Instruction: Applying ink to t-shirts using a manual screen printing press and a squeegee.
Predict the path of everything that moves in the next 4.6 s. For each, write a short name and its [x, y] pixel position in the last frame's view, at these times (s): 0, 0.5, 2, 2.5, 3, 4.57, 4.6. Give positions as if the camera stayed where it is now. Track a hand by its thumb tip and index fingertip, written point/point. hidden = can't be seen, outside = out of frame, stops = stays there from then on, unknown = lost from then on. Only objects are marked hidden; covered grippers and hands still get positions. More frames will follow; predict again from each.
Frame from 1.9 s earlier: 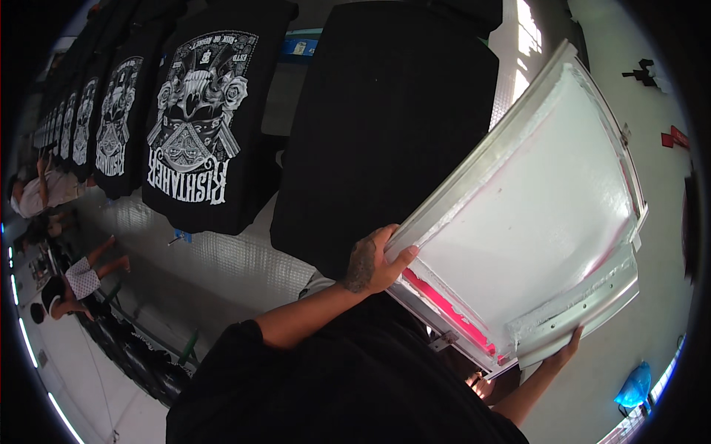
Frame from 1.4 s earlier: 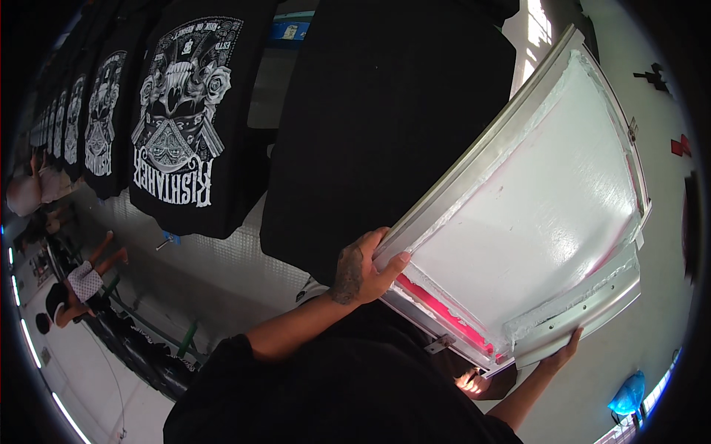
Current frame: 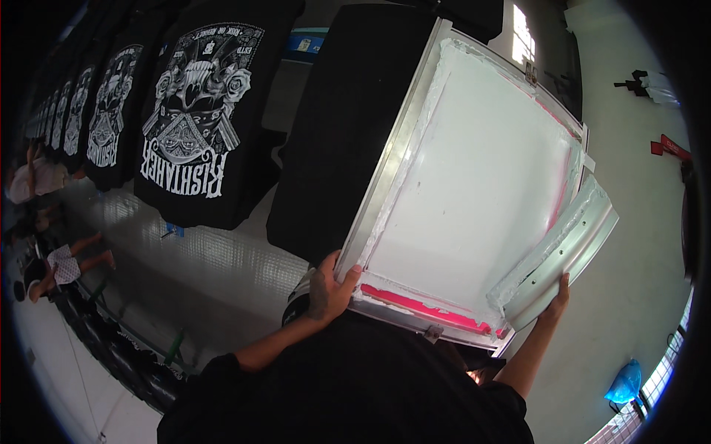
aluminum-framed printing screen: [478, 183] [477, 184] [470, 181] [473, 182] [443, 158] [381, 166] [383, 167]
metal-handled squeegee: [558, 255] [563, 255] [562, 251] [563, 253] [560, 232] [533, 202] [535, 202]
left hand: [356, 266]/[347, 254] [350, 243]/[336, 234] [237, 248]/[229, 255] [331, 252]/[331, 254] [301, 232]/[298, 244] [363, 329]/[358, 317] [362, 326]/[357, 316]
right hand: [567, 274]/[556, 265] [571, 273]/[558, 265] [571, 273]/[558, 266] [574, 272]/[559, 265] [568, 259]/[552, 247] [554, 213]/[532, 209] [555, 214]/[532, 210]

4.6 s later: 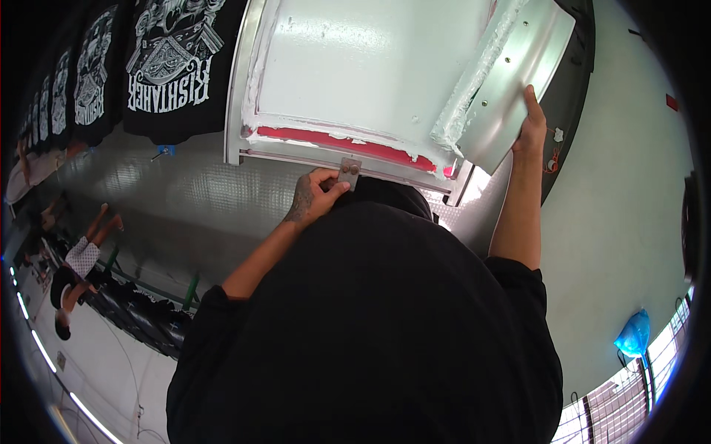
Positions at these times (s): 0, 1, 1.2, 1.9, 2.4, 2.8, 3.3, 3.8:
aluminum-framed printing screen: [364, 52] [382, 39] stops
metal-handled squeegee: [507, 75] outside outside [367, 43] [354, 147] [352, 158] outside [371, 90]
left hand: [347, 184]/[343, 177] [287, 45]/[285, 46] outside [276, 44]/[264, 25] [264, 136]/[262, 122] [264, 146]/[264, 135] outside [268, 78]/[261, 68]
right hand: [528, 87]/[506, 84] [457, 13]/[463, 11] outside [472, 78]/[473, 53] [447, 179]/[450, 164] [438, 182]/[443, 173] outside [474, 132]/[483, 112]

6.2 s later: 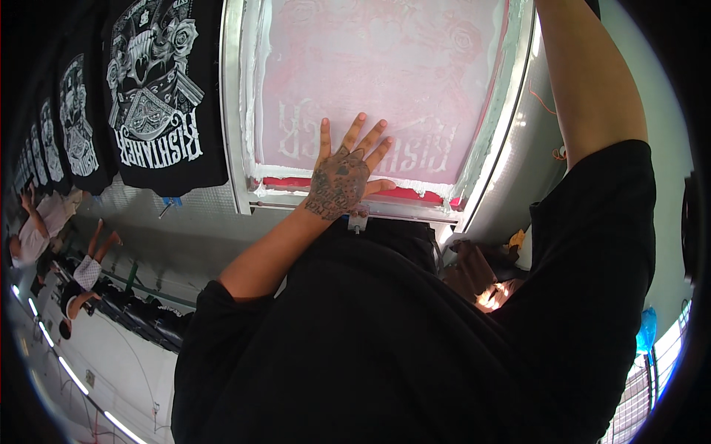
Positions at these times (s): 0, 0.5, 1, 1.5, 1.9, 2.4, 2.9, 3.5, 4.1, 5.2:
aluminum-framed printing screen: [375, 64] [375, 64] [375, 64] [375, 64] [375, 64] [375, 64] [369, 46] [373, 43] [375, 52] [375, 52]
metal-handled squeegee: hidden hidden hidden outside outside outside outside [359, 149] [394, 129] [346, 102]
left hand: [393, 187]/[389, 143] [387, 169]/[380, 148] [317, 186]/[308, 183] [224, 248]/[234, 247] [253, 229]/[250, 237] [318, 214]/[315, 225] [361, 223]/[345, 229] [365, 215]/[351, 216] [319, 210]/[318, 215] [187, 243]/[183, 239]

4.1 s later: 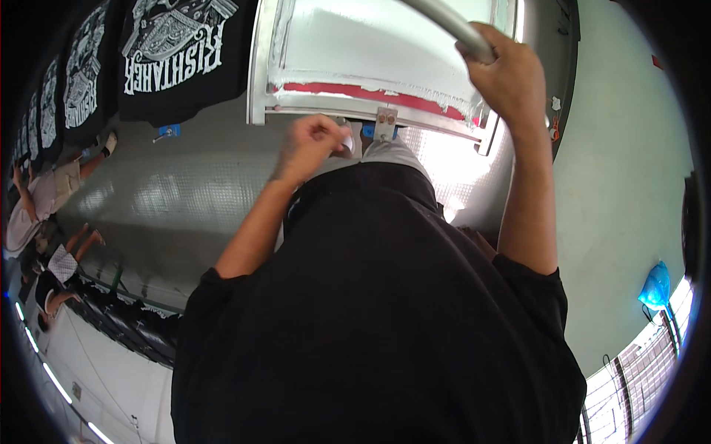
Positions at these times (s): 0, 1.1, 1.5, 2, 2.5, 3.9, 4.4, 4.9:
metal-handled squeegee: [435, 18] outside outside outside outside outside outside [382, 115]
left hand: [345, 125]/[340, 137] [181, 151]/[177, 147] [179, 77]/[196, 99] outside outside outside outside [288, 112]/[288, 100]
right hand: [465, 50]/[467, 27] [443, 30]/[445, 15] outside outside [492, 16]/outside outside [499, 21]/[508, 15] [465, 138]/[469, 130]

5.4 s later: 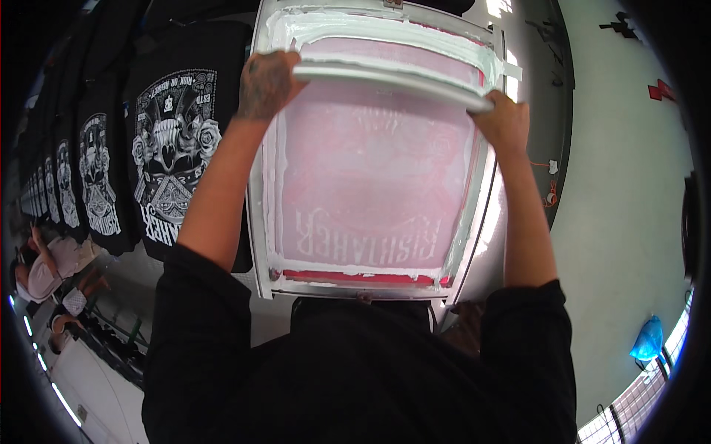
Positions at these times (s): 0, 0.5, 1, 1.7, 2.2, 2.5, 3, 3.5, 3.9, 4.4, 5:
aluminum-framed printing screen: [375, 144] [375, 144] [375, 144] [369, 155] [373, 152] [370, 180] [417, 166] [531, 32] hidden hidden hidden
metal-handled squeegee: [391, 78] [405, 10] [381, 23] [364, 105] [364, 276] [454, 188] [509, 187] [602, 103] hidden hidden hidden
left hand: [304, 77]/[297, 61] [320, 11]/outside [338, 263]/[336, 260] [369, 307]/[354, 310] [374, 299]/[361, 296] [299, 269]/[282, 258] [284, 287]/[296, 297] [375, 166]/[375, 185] outside unknown
right hand: [475, 109]/[486, 101] [494, 52]/[502, 38] [469, 47]/[462, 26] [421, 131]/[424, 113] [408, 294]/[399, 275] [462, 221]/[475, 205] [518, 206]/[506, 203] [611, 134]/[595, 124] [623, 40]/[612, 36] unknown

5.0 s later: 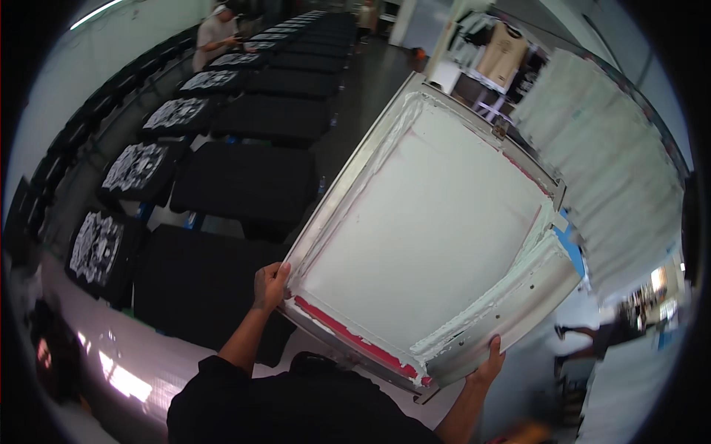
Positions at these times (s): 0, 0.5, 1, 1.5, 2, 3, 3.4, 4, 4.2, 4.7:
aluminum-framed printing screen: [428, 233] [317, 241] [251, 325] [237, 320] [237, 326] [256, 327] stops
metal-handled squeegee: [502, 316] [440, 238] [314, 233] [260, 237] [255, 241] [253, 354] [316, 370] [320, 373] [325, 375] [265, 351]
left hand: [284, 266]/[285, 275] [238, 369]/[251, 383] outside [264, 437]/[290, 439] [280, 428]/[285, 436] [362, 375]/[362, 375] [317, 414]/[285, 428] [302, 428]/[292, 430] [311, 432]/[302, 433] [247, 411]/[241, 408]
right hand: [496, 341]/[495, 326] [452, 261]/[441, 252] [336, 231]/[324, 238] [271, 232]/[273, 238] [265, 236]/[270, 241] [268, 313]/[251, 320] [331, 337]/[314, 346] [344, 301]/[333, 296] [348, 303]/[340, 300] [294, 287]/[290, 280]

